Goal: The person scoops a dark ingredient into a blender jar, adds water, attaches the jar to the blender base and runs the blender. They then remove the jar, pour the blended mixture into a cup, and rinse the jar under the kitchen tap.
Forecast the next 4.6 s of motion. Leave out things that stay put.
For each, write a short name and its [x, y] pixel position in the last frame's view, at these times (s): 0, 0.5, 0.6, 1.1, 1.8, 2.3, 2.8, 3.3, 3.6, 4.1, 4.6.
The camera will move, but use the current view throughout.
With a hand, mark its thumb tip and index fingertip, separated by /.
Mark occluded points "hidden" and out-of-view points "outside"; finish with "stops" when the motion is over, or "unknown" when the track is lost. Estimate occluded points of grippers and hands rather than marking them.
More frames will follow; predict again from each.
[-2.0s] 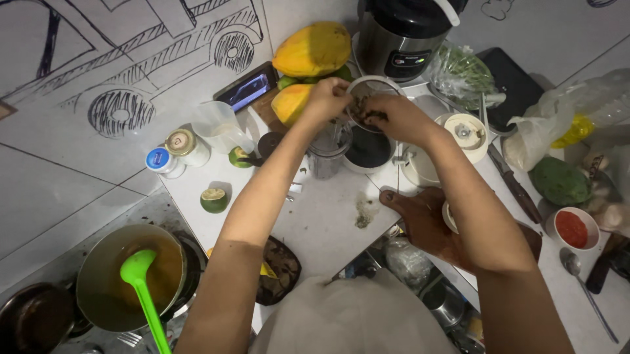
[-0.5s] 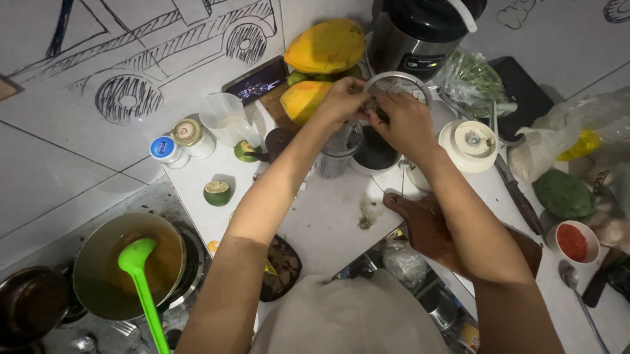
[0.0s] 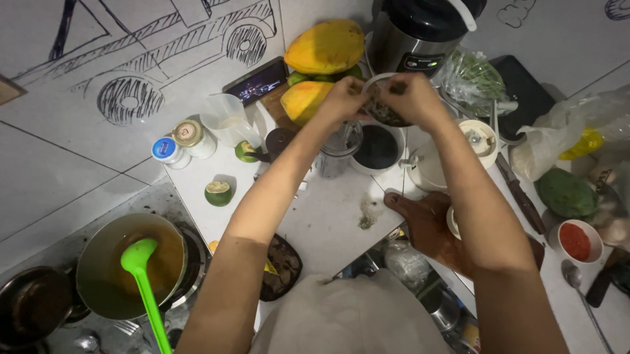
small round mesh strainer: [390, 100] [392, 105] [393, 106] [390, 109] [390, 109] [389, 110] [388, 105] [384, 109] [376, 100] [347, 85] [345, 80]
clump of dark wet leaves: [392, 89] [404, 72] [405, 71] [405, 71] [407, 63] [392, 79] [396, 73] [399, 71] [394, 68] [337, 124] hidden
left hand: [371, 95]/[368, 88] [370, 101]/[370, 92] [371, 100]/[370, 92] [370, 101]/[369, 92] [370, 102]/[366, 93] [366, 105]/[363, 94] [362, 103]/[360, 90] [360, 104]/[358, 93] [354, 101]/[350, 90] [323, 88]/[318, 79] [321, 86]/[316, 75]
right hand: [379, 93]/[384, 92] [386, 72]/[386, 76] [386, 68]/[387, 73] [392, 61]/[390, 84] [395, 58]/[392, 79] [375, 77]/[383, 85] [383, 84]/[390, 75] [384, 84]/[389, 71] [388, 73]/[383, 67] [333, 139]/[325, 118] [342, 132]/[326, 125]

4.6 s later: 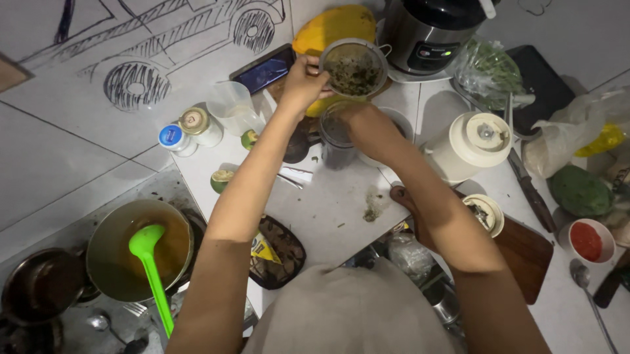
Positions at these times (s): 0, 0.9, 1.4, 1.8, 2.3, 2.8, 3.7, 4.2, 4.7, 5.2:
small round mesh strainer: [352, 69] [318, 82] [308, 148] [340, 186] [350, 194] [406, 209] hidden hidden hidden hidden
clear plastic blender jar: [339, 138] [342, 134] [385, 165] [461, 189] [532, 207] outside outside outside outside outside
left hand: [327, 75]/[321, 64] [284, 97]/[281, 84] [280, 161]/[278, 148] [319, 183]/[315, 177] [333, 192]/[317, 174] [580, 313]/[599, 263] outside outside outside outside
right hand: [349, 124]/[332, 116] [351, 120]/[365, 100] [407, 154]/[399, 147] [495, 192]/[489, 172] [578, 223]/[575, 196] outside outside outside outside outside

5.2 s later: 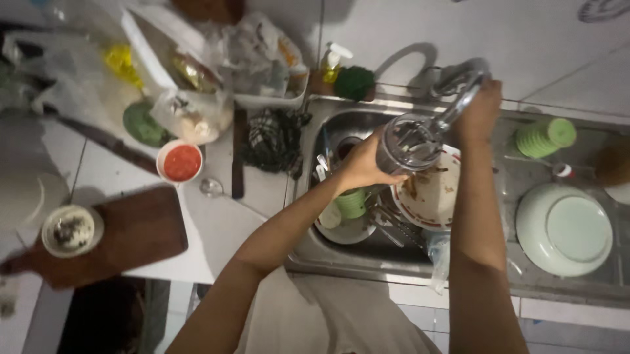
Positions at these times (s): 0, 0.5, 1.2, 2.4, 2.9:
clear plastic blender jar: [408, 146] [413, 142] [415, 147] [305, 155] [287, 168]
left hand: [403, 182]/[393, 124] [408, 182]/[393, 122] [410, 185]/[400, 123] [314, 191]/[283, 130] [302, 204]/[271, 146]
right hand: [472, 98]/[482, 79] [465, 115]/[464, 115] [468, 118]/[463, 115] [381, 138]/[365, 148] [391, 123]/[387, 135]

